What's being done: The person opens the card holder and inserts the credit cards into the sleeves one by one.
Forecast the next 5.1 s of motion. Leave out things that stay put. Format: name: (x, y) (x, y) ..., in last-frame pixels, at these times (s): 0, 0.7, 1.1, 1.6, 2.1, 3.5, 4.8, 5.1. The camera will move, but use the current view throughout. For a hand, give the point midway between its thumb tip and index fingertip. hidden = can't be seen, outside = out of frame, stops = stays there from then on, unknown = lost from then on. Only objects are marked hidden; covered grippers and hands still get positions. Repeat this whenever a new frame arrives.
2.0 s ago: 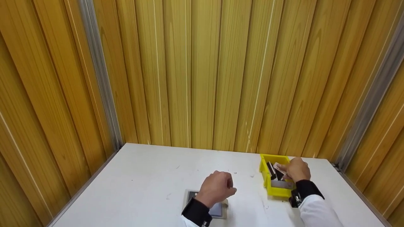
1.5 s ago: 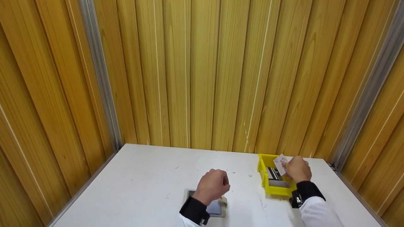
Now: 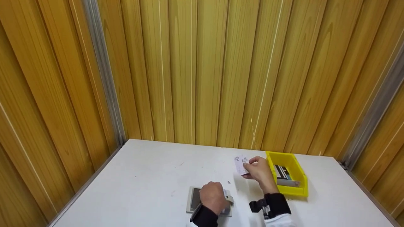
white patterned card: (242, 165) (239, 167) (235, 171) (231, 174) (230, 176) (211, 199) (208, 198) (207, 199)
left hand: (225, 203) (225, 202) (217, 192) (211, 192) (207, 189) (193, 196) stops
right hand: (249, 166) (246, 168) (242, 171) (238, 174) (237, 176) (220, 194) (217, 194) (214, 194)

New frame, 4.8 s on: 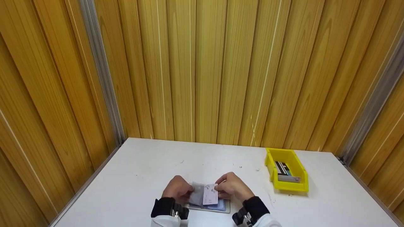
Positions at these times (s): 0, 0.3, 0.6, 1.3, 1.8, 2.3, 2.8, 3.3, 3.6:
white patterned card: (210, 194) (209, 196) (212, 194) (202, 193) (199, 193) stops
left hand: (196, 193) (195, 193) (195, 193) (196, 193) (196, 192) (197, 192) (195, 193) (192, 190) (191, 180)
right hand: (219, 190) (215, 191) (215, 186) (211, 188) (209, 188) (208, 189) (209, 188) (211, 187) (216, 178)

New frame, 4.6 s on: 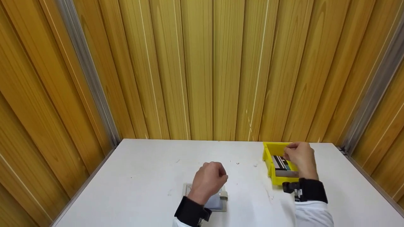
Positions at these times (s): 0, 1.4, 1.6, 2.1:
white card with black stripe: (286, 173) (286, 173) (287, 170) (275, 154)
left hand: (229, 179) (235, 191) (236, 191) (236, 180)
right hand: (289, 151) (287, 174) (289, 168) (279, 151)

